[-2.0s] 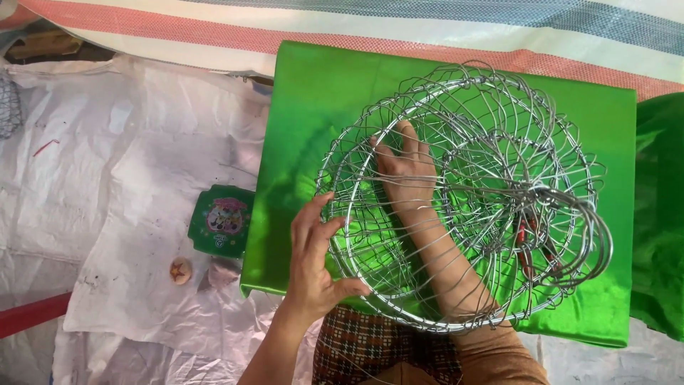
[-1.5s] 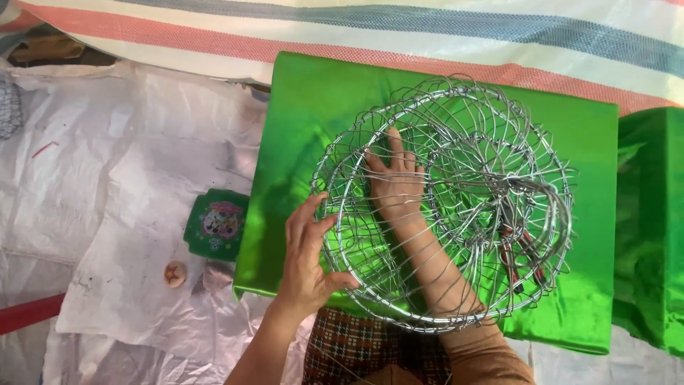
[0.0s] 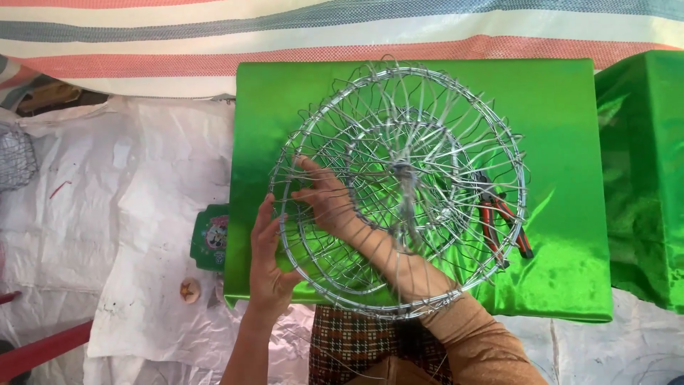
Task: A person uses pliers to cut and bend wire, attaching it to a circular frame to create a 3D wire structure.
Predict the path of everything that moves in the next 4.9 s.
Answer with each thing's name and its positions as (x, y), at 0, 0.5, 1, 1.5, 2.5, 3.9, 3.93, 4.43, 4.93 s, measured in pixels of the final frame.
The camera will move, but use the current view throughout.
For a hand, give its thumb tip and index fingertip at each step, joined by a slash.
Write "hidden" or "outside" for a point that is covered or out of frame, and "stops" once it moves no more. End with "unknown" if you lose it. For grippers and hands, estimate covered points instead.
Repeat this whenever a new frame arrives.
dome-shaped wire cage: (398, 189) (397, 191) (400, 190) (418, 185) (415, 180) (409, 188) stops
left hand: (306, 275)/(287, 217) (262, 261)/(257, 229) (305, 280)/(275, 239) (403, 354)/(398, 346) (403, 337)/(404, 344) (373, 314)/(372, 284) stops
right hand: (304, 201)/(296, 197) (342, 227)/(335, 203) (344, 227)/(348, 190) (378, 170)/(401, 135) (400, 185)/(393, 163) (413, 210)/(449, 183) (413, 210)/(449, 183) (416, 208)/(452, 175) (416, 198)/(453, 161)

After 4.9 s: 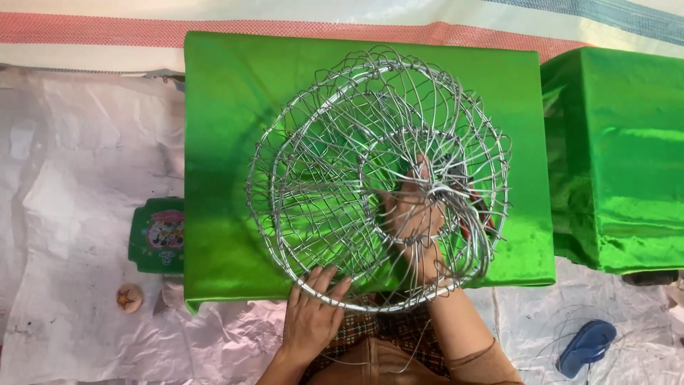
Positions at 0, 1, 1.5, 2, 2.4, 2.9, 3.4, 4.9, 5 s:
dome-shaped wire cage: (379, 182) (381, 182) (372, 178) (377, 180) (388, 183) (382, 177) (382, 180) (371, 165) (369, 168)
right hand: (386, 189)/(423, 153) (401, 179)/(407, 172) (410, 169)/(433, 148) (414, 163)/(459, 146) (412, 183)/(430, 164) (334, 168)/(351, 153) (336, 168)/(346, 157) (374, 225)/(367, 208) (381, 255)/(379, 233)

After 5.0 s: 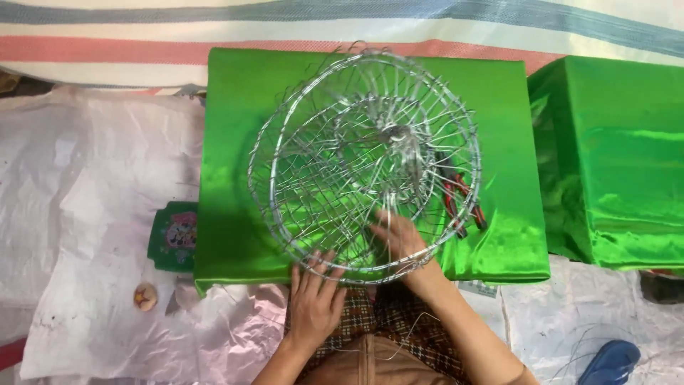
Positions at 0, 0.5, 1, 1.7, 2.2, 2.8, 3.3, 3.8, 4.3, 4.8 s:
dome-shaped wire cage: (366, 166) (365, 168) (377, 155) (351, 105) (346, 110) (361, 132) (381, 140) (366, 155) stops
thin piece of wire: (403, 344) (403, 344) (403, 344) (403, 344) (403, 344) (403, 344) (403, 344) (370, 364) (375, 363) (368, 347)
left hand: (344, 288)/(343, 263) (352, 284)/(346, 266) (351, 275)/(353, 271) (293, 226)/(296, 214) (297, 233)/(299, 221) (251, 221)/(274, 214) (289, 222)/(294, 211) (376, 364)/(392, 346) (341, 362)/(339, 357) (330, 359)/(325, 354)
right hand: (379, 248)/(375, 224) (385, 273)/(382, 262) (390, 270)/(397, 254) (371, 240)/(396, 211) (350, 220)/(346, 199) (409, 207)/(403, 193) (389, 235)/(389, 225) outside/(370, 383) outside (386, 363)/(398, 372)

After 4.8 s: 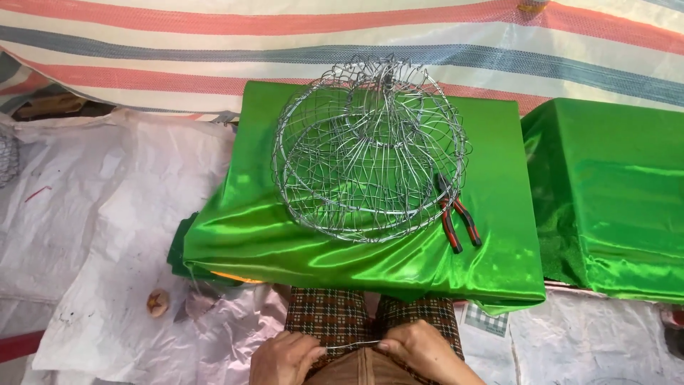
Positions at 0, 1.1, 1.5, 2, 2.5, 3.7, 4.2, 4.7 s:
thin piece of wire: (361, 343) (365, 357) (361, 336) (358, 337) (361, 341) (390, 273) (391, 269) (388, 268)
left hand: (324, 351)/(320, 347) (358, 352)/(341, 341) (358, 337)/(338, 335) (346, 333)/(336, 324) (346, 337)/(340, 324) (372, 277)/(364, 242) (386, 256)/(390, 246) (381, 241)/(385, 234)
right hand: (376, 353)/(387, 366) (370, 366)/(365, 375) (374, 356)/(363, 354) (379, 353)/(369, 354) (375, 352)/(367, 357) (398, 293)/(386, 286) (396, 285)/(383, 282) (392, 288)/(378, 285)

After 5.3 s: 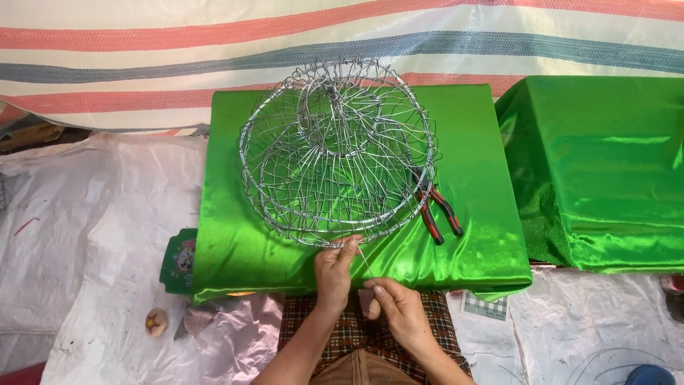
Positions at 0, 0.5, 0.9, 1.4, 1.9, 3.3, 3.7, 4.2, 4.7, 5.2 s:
thin piece of wire: (369, 267) (367, 268) (365, 270) (363, 272) (345, 312) (336, 354) (334, 335) (331, 348) (339, 336) (378, 273)
left hand: (352, 243)/(361, 260) (350, 242)/(356, 262) (357, 247)/(360, 241) (354, 252)/(357, 259) (337, 314)/(331, 277) (302, 365)/(304, 367) (308, 337)/(301, 351) (299, 351)/(294, 364) (305, 318)/(302, 339) (362, 265)/(353, 236)
right hand: (375, 290)/(363, 285) (371, 289)/(360, 285) (369, 289)/(357, 286) (369, 287)/(358, 283) (355, 333)/(345, 327) (356, 358)/(360, 361) (354, 345)/(354, 345) (349, 354)/(355, 360) (369, 347)/(359, 349) (391, 298)/(380, 282)

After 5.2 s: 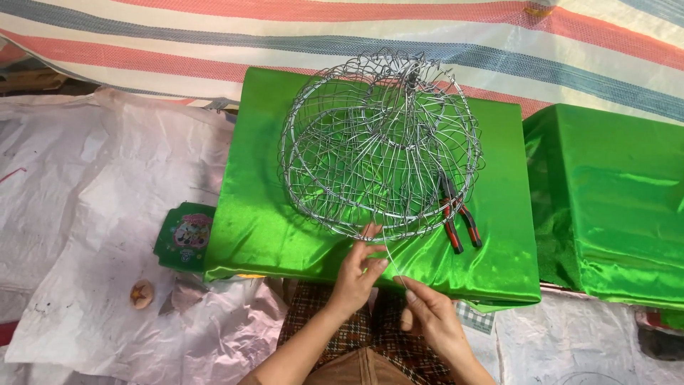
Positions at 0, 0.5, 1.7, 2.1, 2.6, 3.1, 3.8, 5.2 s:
thin piece of wire: (397, 271) (391, 274) (387, 264) (384, 265) (381, 268) (382, 268) (385, 262) (396, 294)
left hand: (385, 260)/(377, 230) (390, 260)/(382, 274) (382, 241)/(386, 236) (382, 244)/(384, 240) (377, 258)/(388, 255) (382, 248)/(382, 249) (384, 250)/(389, 237) (391, 260)/(397, 237)
right hand: (409, 296)/(397, 279) (399, 294)/(383, 285) (393, 288)/(379, 278) (390, 287)/(377, 277) (383, 284)/(373, 280) (385, 283)/(373, 281) (386, 277)/(376, 275) (398, 242)/(399, 234)

